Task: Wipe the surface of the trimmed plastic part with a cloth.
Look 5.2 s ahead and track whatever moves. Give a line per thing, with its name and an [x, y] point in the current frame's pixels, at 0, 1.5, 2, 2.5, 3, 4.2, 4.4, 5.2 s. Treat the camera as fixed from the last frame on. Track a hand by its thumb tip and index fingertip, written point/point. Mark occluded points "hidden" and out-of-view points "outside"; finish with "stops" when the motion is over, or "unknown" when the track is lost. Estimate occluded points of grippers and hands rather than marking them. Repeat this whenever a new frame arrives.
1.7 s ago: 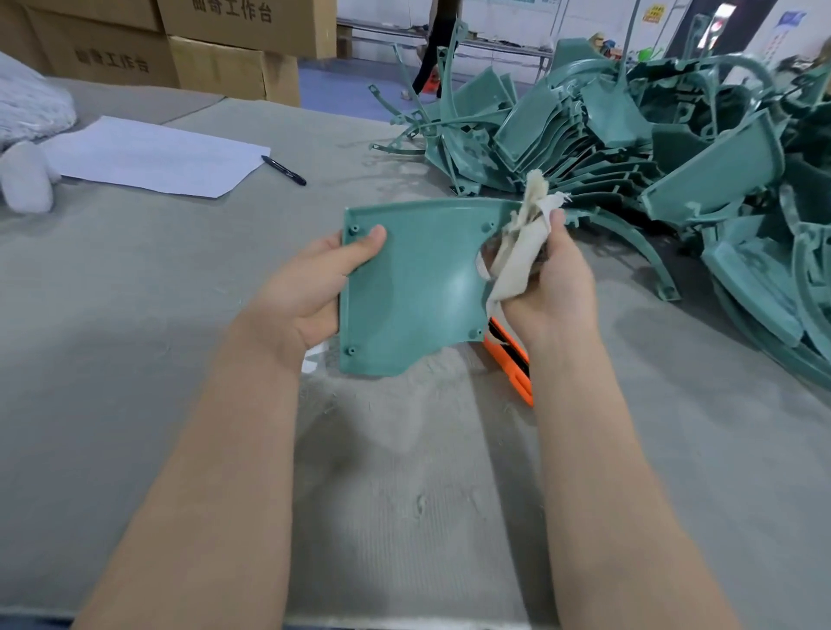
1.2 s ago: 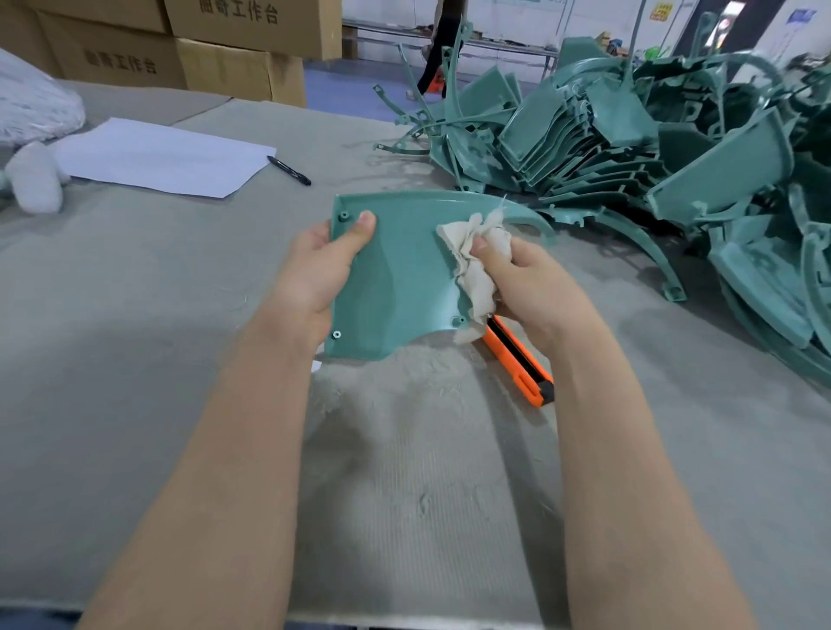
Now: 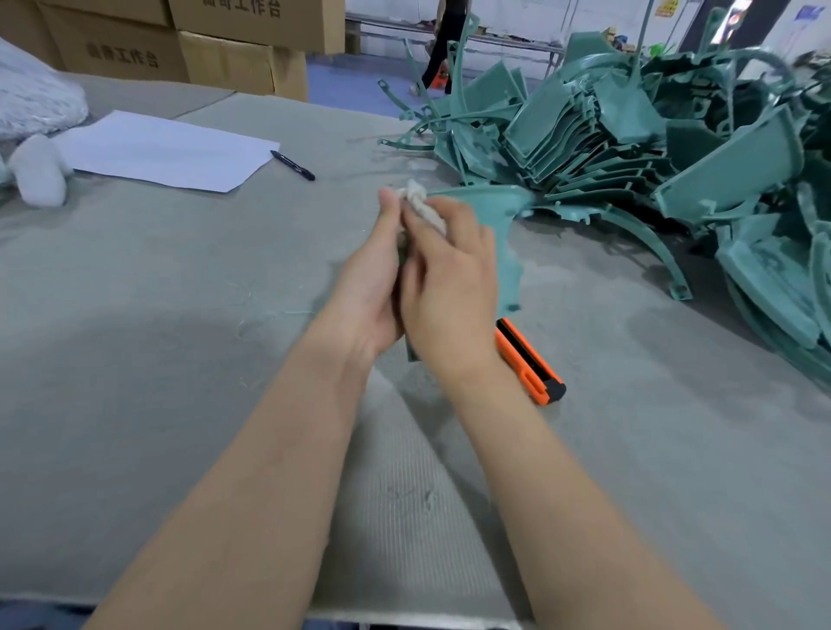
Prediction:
green plastic part with curved arm: [491, 234] [346, 189] [374, 212] [450, 233] [462, 233] [353, 189] [320, 175] [425, 155]
off-white cloth: [421, 208] [338, 245] [437, 215] [503, 246] [532, 250] [423, 264] [411, 262] [528, 258]
left hand: [388, 189]/[453, 212] [256, 187]/[343, 184] [286, 192]/[340, 190] [433, 221]/[442, 205] [444, 216]/[450, 196] [319, 180]/[329, 165] [290, 176]/[296, 158] [400, 166]/[423, 162]
right hand: [424, 239]/[410, 195] [362, 293]/[320, 253] [454, 253]/[428, 215] [522, 225]/[500, 232] [570, 217]/[548, 221] [428, 235]/[406, 220] [422, 233]/[398, 231] [544, 229]/[522, 239]

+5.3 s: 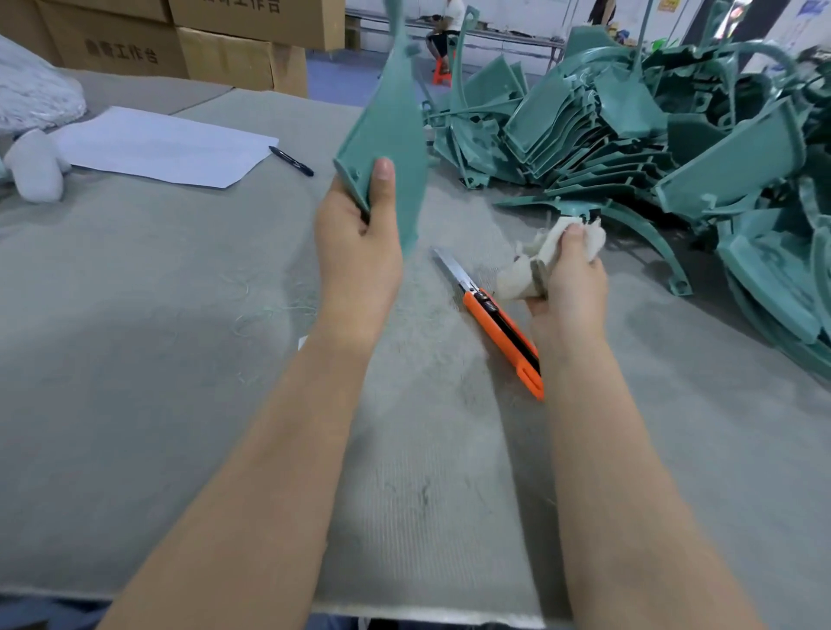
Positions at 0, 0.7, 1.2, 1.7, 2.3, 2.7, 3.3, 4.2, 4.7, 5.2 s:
green plastic part with curved arm: [392, 145] [436, 250] [425, 227] [452, 205] [423, 233] [416, 260] [429, 297] [362, 220] [401, 233] [416, 208]
off-white cloth: [548, 257] [501, 290] [473, 221] [529, 235] [506, 195] [439, 216] [448, 207] [393, 250] [468, 242] [472, 287]
left hand: [375, 157]/[390, 159] [408, 209]/[421, 213] [413, 201]/[447, 208] [388, 177]/[430, 181] [382, 187]/[420, 192] [399, 193]/[437, 210] [427, 188]/[468, 223] [282, 168]/[373, 172] [330, 169]/[400, 183] [413, 212]/[424, 197]
right hand: [570, 226]/[549, 230] [490, 227]/[468, 230] [437, 236]/[445, 191] [527, 235]/[516, 218] [494, 197]/[510, 175] [434, 217]/[425, 201] [445, 205]/[440, 197] [388, 254]/[378, 249] [462, 235]/[454, 233] [487, 215]/[463, 223]

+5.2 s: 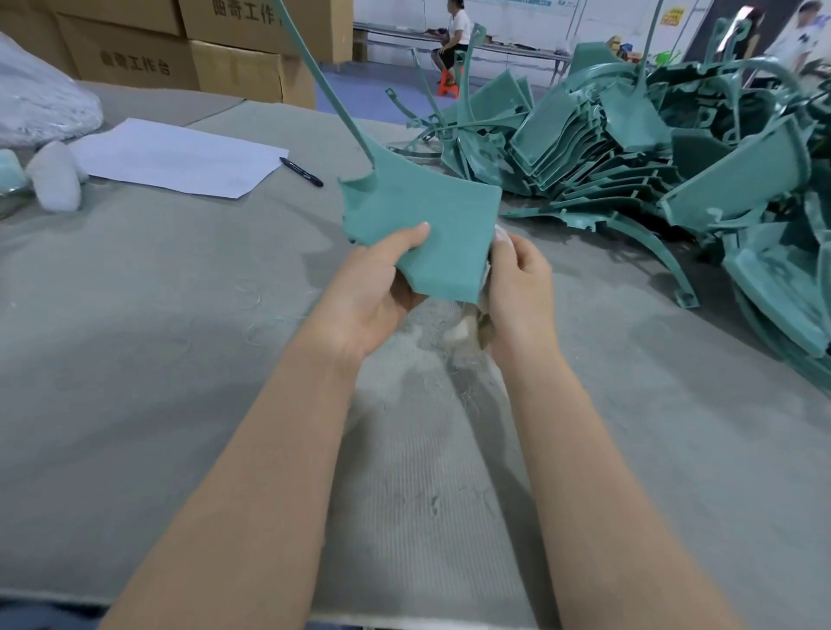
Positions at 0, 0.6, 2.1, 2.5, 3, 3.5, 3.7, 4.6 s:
green plastic part with curved arm: [426, 221] [362, 202] [427, 218] [473, 257] [443, 256] [400, 217] [418, 227] [423, 238]
off-white cloth: [480, 299] [419, 247] [531, 253] [530, 238] [518, 266] [479, 262] [513, 263] [465, 239]
left hand: [423, 225]/[434, 210] [376, 214]/[425, 226] [432, 225]/[452, 221] [467, 215]/[487, 226] [413, 226]/[444, 231] [424, 242]/[424, 222] [437, 254]/[440, 234] [401, 210]/[443, 220]
right hand: [496, 228]/[471, 235] [396, 251]/[410, 227] [543, 218]/[536, 213] [529, 215]/[520, 226] [517, 234]/[516, 239] [486, 222]/[472, 255] [545, 235]/[524, 227] [475, 252]/[464, 252]

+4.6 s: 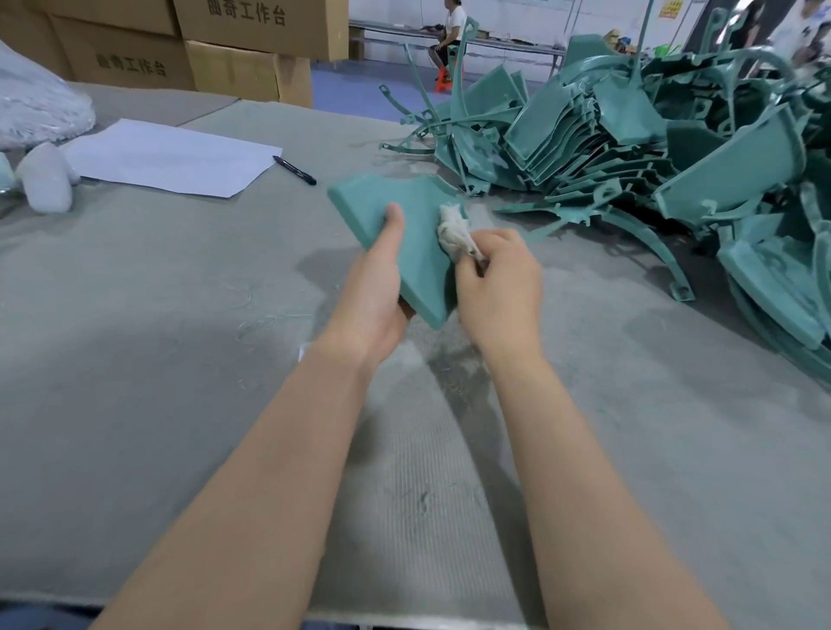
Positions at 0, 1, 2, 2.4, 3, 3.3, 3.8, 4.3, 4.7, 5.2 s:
green plastic part with curved arm: [413, 234] [410, 237] [386, 265] [388, 264] [381, 266] [361, 253] [372, 255] [329, 222] [332, 215] outside
off-white cloth: [456, 234] [506, 209] [577, 243] [588, 244] [591, 282] [568, 251] [601, 270] [601, 279] [544, 290] [557, 288]
left hand: [390, 206]/[433, 215] [374, 209]/[401, 208] [365, 226]/[382, 229] [363, 214]/[386, 219] [353, 213]/[383, 221] [333, 200]/[359, 211] [339, 199]/[370, 213] [278, 200]/[302, 188] [279, 201]/[304, 192] outside
right hand: [466, 247]/[455, 247] [520, 229]/[523, 224] [598, 223]/[589, 240] [572, 233]/[565, 244] [609, 264]/[591, 261] [559, 231]/[557, 222] [644, 257]/[609, 255] [639, 270]/[633, 264] [570, 238]/[575, 244] [108, 194]/[110, 172]

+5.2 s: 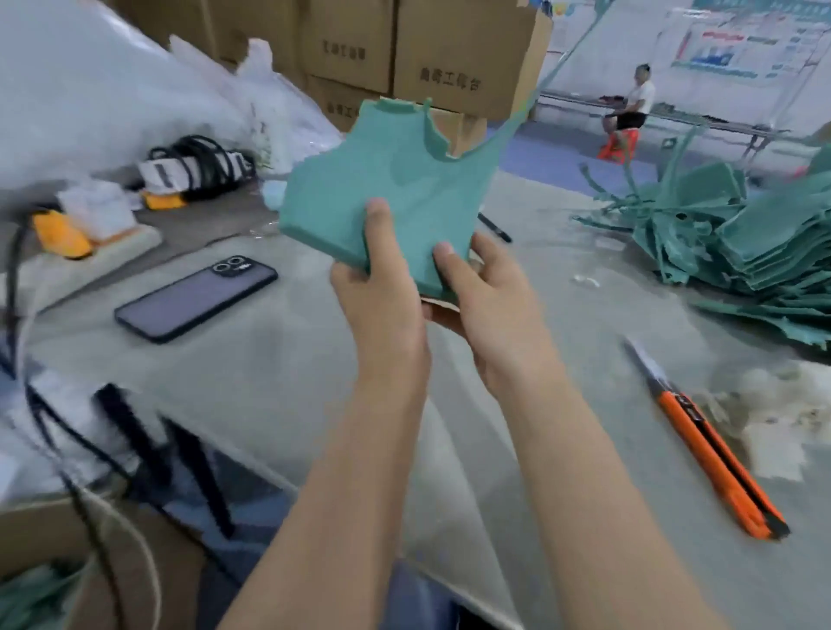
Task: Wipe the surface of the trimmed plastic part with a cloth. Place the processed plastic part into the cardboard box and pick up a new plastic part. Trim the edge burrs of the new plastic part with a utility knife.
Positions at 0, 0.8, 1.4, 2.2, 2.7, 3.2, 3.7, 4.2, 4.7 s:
green plastic part with curved arm: [396, 195] outside hidden hidden hidden hidden hidden hidden hidden
green plastic part with curved arm: [786, 322] [786, 322] [786, 322] [786, 322] [765, 308] [682, 256] [594, 296] [604, 303] [553, 308]
orange utility knife: [708, 448] [708, 448] [708, 448] [708, 448] [708, 448] [708, 448] [708, 448] [708, 448] [700, 384]
left hand: [377, 203]/[389, 197] outside [485, 208]/[496, 194] [755, 328]/[758, 331] [726, 314]/[707, 306] [656, 254]/[655, 245] [603, 311]/[607, 301] [625, 318]/[642, 313] [561, 316]/[569, 308]
right hand: [438, 247]/[433, 230] outside [485, 237]/[462, 233] [815, 336]/[830, 328] [801, 315]/[800, 293] outside [639, 338]/[633, 317] [667, 331]/[664, 317] [679, 377]/[694, 409]

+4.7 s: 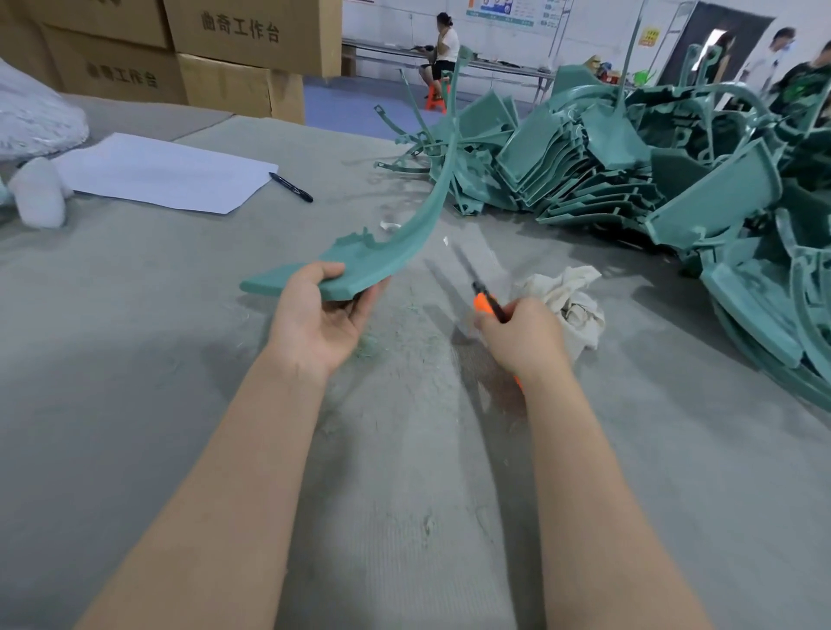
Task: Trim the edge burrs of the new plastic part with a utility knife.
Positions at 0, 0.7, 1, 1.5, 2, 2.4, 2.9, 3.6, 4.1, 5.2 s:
green plastic part with curved arm: [344, 264] [351, 279] [353, 283] [355, 285] [361, 266] [354, 259] [351, 248] [343, 238] [349, 237] [357, 236]
orange utility knife: [487, 305] [570, 257] [573, 255] [556, 263] [458, 283] [417, 293] [473, 271] [371, 311] [438, 281] [471, 267]
left hand: [351, 271]/[362, 259] [317, 287]/[331, 279] [320, 292]/[334, 282] [323, 296]/[340, 281] [336, 280]/[359, 266] [341, 270]/[359, 258] [339, 267]/[362, 246] [326, 254]/[351, 230] [343, 254]/[369, 232] [345, 251]/[367, 230]
right hand: [479, 302]/[497, 328] [558, 240]/[563, 236] [561, 236]/[559, 233] [542, 245]/[533, 248] [435, 269]/[439, 265] [394, 283]/[399, 279] [453, 257]/[452, 266] [346, 305]/[354, 302] [418, 269]/[421, 281] [453, 250]/[450, 272]

